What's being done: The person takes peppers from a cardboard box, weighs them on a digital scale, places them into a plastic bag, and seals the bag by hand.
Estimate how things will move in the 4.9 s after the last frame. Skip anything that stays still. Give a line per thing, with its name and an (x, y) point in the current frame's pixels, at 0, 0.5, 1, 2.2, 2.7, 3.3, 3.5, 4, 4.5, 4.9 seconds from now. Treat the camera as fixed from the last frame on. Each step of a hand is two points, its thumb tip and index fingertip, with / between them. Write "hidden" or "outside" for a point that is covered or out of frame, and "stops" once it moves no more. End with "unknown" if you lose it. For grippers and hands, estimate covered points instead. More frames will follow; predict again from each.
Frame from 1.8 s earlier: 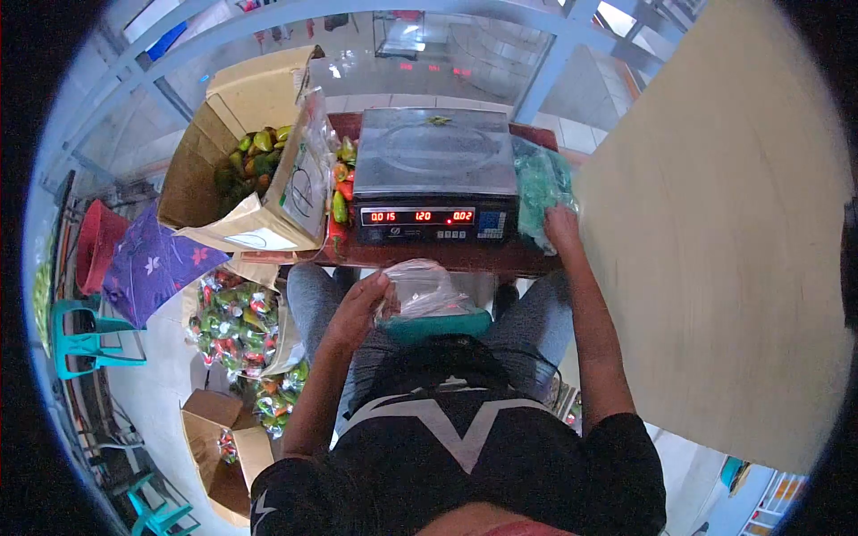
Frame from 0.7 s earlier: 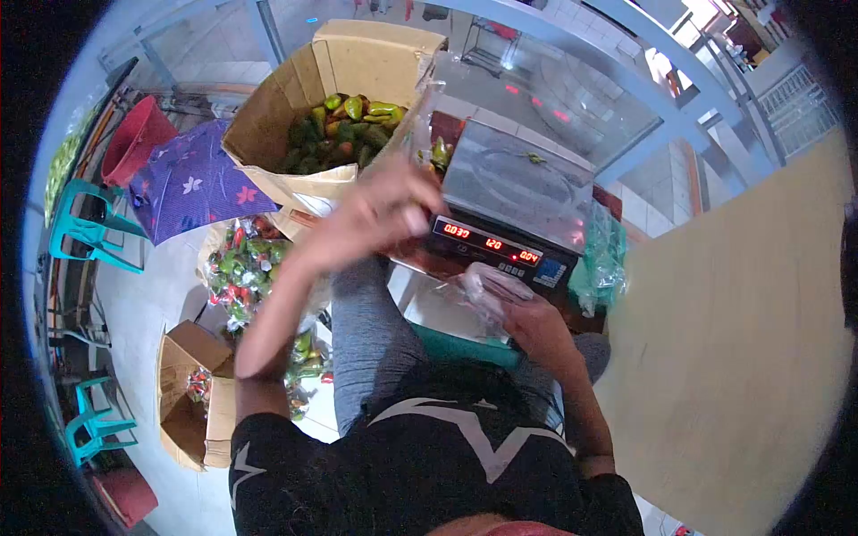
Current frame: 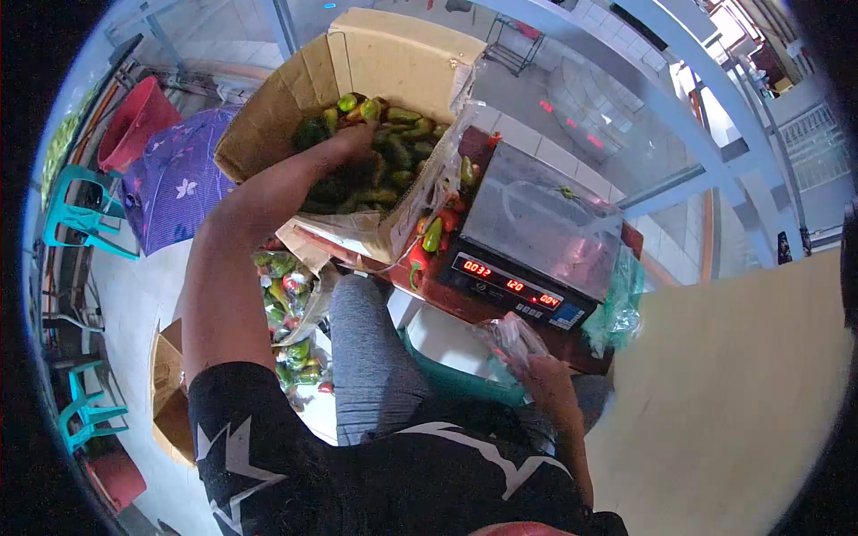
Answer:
clear plastic bag: (509, 342) (501, 337) (502, 344) (531, 379) (515, 367) (509, 343) (510, 338) (508, 342) (505, 340) (516, 355)
plump green pepper: hidden hidden hidden (542, 224) (522, 202) stops
left hand: (370, 155)/(372, 132) (392, 148)/(398, 131) (368, 165)/(367, 155) (577, 215)/(564, 195) (585, 195)/(584, 173) (379, 145)/(376, 146) (358, 178)/(359, 170) (382, 164)/(384, 145) (405, 170)/(415, 145) (382, 56)/(365, 45)
right hand: (521, 372)/(527, 371) (507, 365)/(522, 367) (504, 375)/(516, 375) (532, 408)/(535, 401) (521, 395)/(529, 393) (511, 371)/(522, 371) (512, 366)/(526, 371) (509, 371)/(522, 372) (506, 370)/(519, 373) (517, 385)/(525, 386)

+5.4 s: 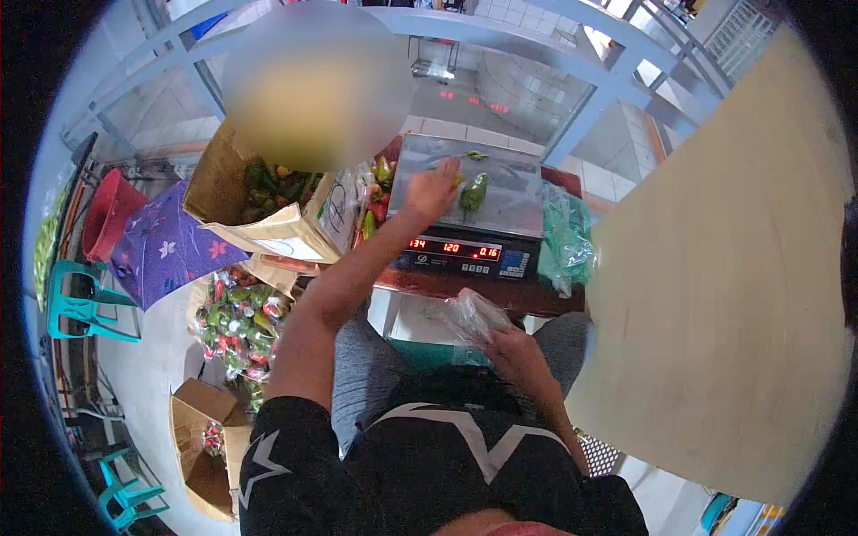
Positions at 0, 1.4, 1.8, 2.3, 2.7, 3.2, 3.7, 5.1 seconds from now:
clear plastic bag: (475, 318) (477, 328) (477, 321) (431, 292) (415, 298) (413, 283) (442, 292) (400, 316)
long dark green pepper: (473, 194) (473, 194) (473, 194) (473, 194) (473, 194) (473, 196) (467, 290) (402, 319)
yellow-orange pepper: (454, 180) (444, 194) stops
small lime-green pepper: hidden (411, 161) (373, 116) (296, 149) stops
left hand: (458, 189)/(454, 167) (422, 165)/(412, 157) (385, 125)/(376, 105) (390, 220)/(386, 196) (388, 300)/(385, 291) (390, 287)/(382, 280) (419, 283)/(417, 276) (392, 314)/(390, 310)
right hand: (482, 348)/(493, 345) (488, 357)/(493, 351) (489, 353)/(493, 346) (454, 316)/(444, 301) (437, 260)/(425, 239) (465, 203)/(469, 181) (480, 311)/(471, 271) (444, 196)/(415, 173)

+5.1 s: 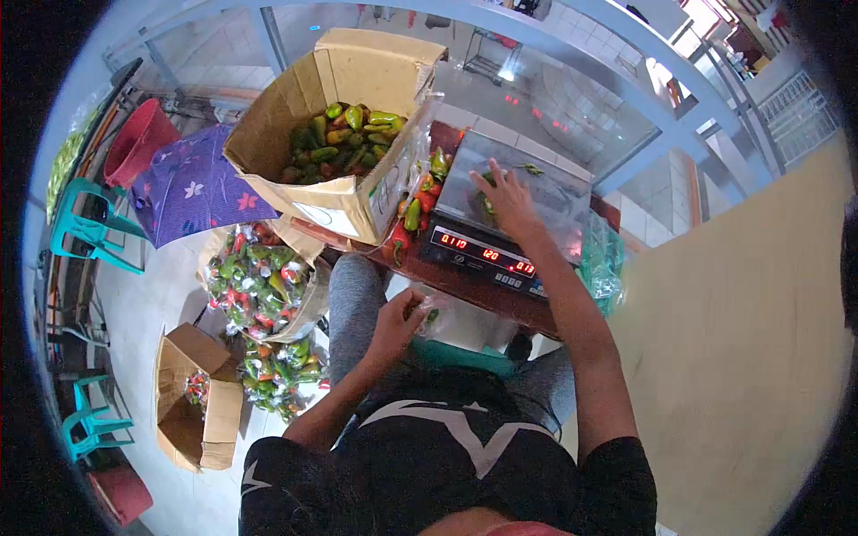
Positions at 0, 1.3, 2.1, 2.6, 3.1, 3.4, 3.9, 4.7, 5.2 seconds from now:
clear plastic bag: (432, 314) (492, 315) (498, 328) (487, 332) (486, 327) (486, 337) (508, 355) (518, 314) (515, 314)
long dark green pepper: (430, 316) hidden hidden hidden (464, 339) (464, 359) (485, 386) hidden hidden
plump green pepper: (488, 181) hidden hidden hidden hidden (479, 344) (507, 362) hidden hidden
yellow-orange pepper: (489, 205) (514, 319) (495, 332) (484, 339) (487, 337) (499, 351) (507, 369) hidden hidden
left hand: (424, 311)/(423, 306) (500, 330)/(500, 319) (499, 335)/(497, 326) (480, 313)/(481, 308) (470, 295)/(472, 290) (457, 283)/(458, 281) (507, 343)/(520, 310) (498, 320)/(508, 299) (488, 297)/(501, 278)
right hand: (497, 202)/(475, 173) (511, 324)/(505, 302) (476, 342)/(502, 307) (491, 356)/(500, 337) (520, 345)/(529, 342) (524, 358)/(538, 355) (549, 341)/(554, 348) (527, 310)/(544, 296) (537, 316)/(539, 300)

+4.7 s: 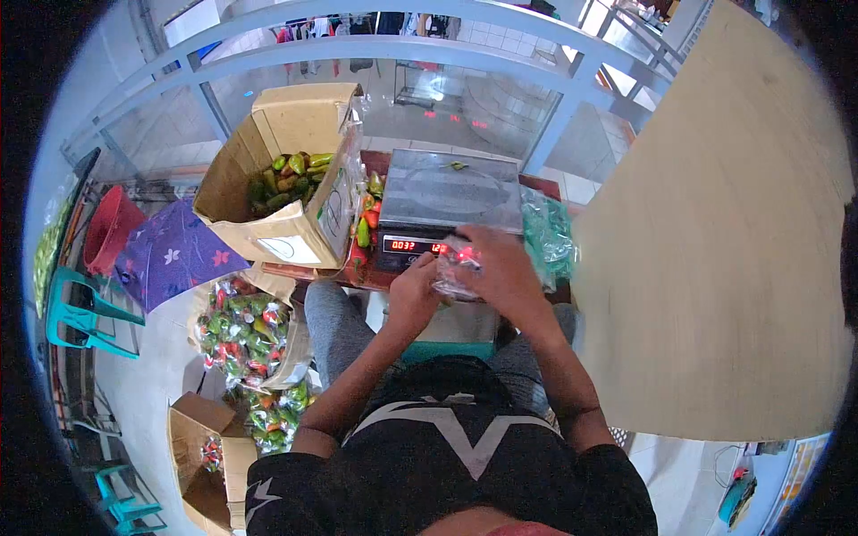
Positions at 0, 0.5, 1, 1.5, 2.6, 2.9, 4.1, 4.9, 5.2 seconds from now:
clear plastic bag: (456, 272) (452, 272) (456, 263) (462, 282) (460, 287) (488, 273) (519, 276) (477, 313) (508, 302)
long dark green pepper: hidden hidden hidden hidden hidden (499, 284) (537, 275) (474, 331) (501, 329)
yellow-orange pepper: hidden hidden hidden hidden hidden hidden (486, 284) (483, 307) hidden
left hand: (445, 287)/(446, 265) (429, 268)/(434, 248) (431, 282)/(438, 259) (425, 294)/(429, 286) (450, 303)/(446, 287) (461, 243)/(456, 254) (491, 251)/(489, 259) (473, 291)/(466, 282) (489, 263)/(484, 269)
right hand: (456, 261)/(469, 247) (466, 263)/(467, 253) (517, 231)/(542, 181) (516, 268)/(516, 258) (513, 268)/(512, 252) (449, 286)/(446, 276) (492, 277)/(476, 272) (489, 282)/(488, 276) (485, 271)/(474, 266)

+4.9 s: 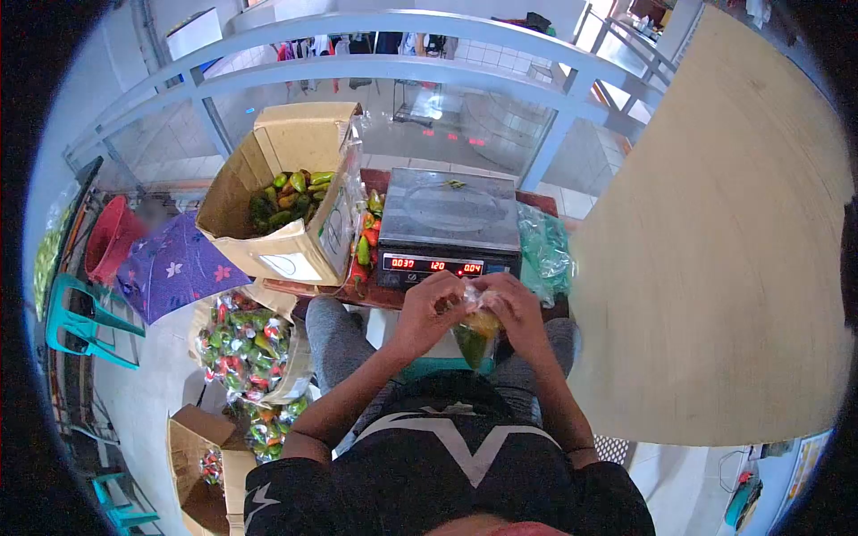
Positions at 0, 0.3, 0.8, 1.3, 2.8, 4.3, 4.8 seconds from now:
clear plastic bag: (475, 328) (505, 317) (501, 287) (467, 285) (468, 294) (473, 297) (469, 316)
long dark green pepper: (472, 346) (499, 344) (509, 288) hidden hidden hidden hidden
left hand: (470, 307)/(464, 299) (486, 280)/(480, 286) (460, 282)/(452, 286) (463, 284)/(456, 284) (466, 280)/(464, 268) (463, 287)/(463, 278) (466, 303)/(464, 297)
right hand: (485, 298)/(485, 292) (482, 287)/(471, 283) (457, 311)/(462, 312) (475, 278)/(481, 275) (474, 278)/(478, 273) (474, 278)/(482, 272) (479, 293)/(478, 288)

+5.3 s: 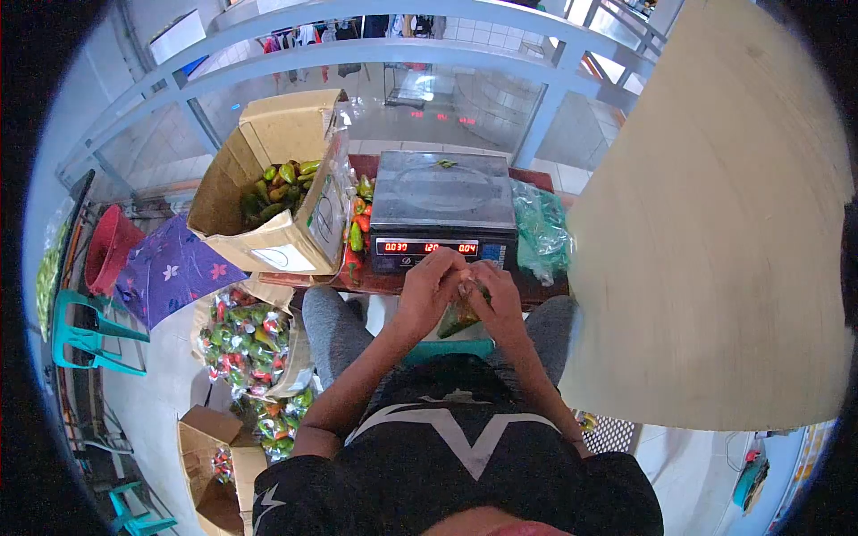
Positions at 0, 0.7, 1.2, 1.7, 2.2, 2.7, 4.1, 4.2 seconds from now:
clear plastic bag: (460, 310) (449, 314) (438, 326) (416, 319) (292, 357) hidden hidden hidden
long dark green pepper: (453, 319) (439, 323) (423, 339) (412, 335) hidden hidden hidden hidden
plump green pepper: hidden hidden (456, 338) (437, 335) hidden hidden hidden hidden
yellow-orange pepper: (465, 312) (460, 317) (443, 326) (408, 313) hidden hidden hidden hidden
left hand: (464, 272)/(460, 270) (459, 274)/(453, 272) (439, 274)/(435, 273) (401, 271)/(400, 272) (279, 351)/(277, 353) (282, 418)/(279, 421) (336, 319)/(334, 316) (337, 319)/(335, 316)
right hand: (467, 286)/(467, 271) (451, 297)/(451, 275) (451, 304)/(444, 289) (427, 324)/(422, 288) (539, 286)/(539, 284) (542, 294)/(543, 295) (538, 242)/(547, 232) (531, 239)/(545, 226)

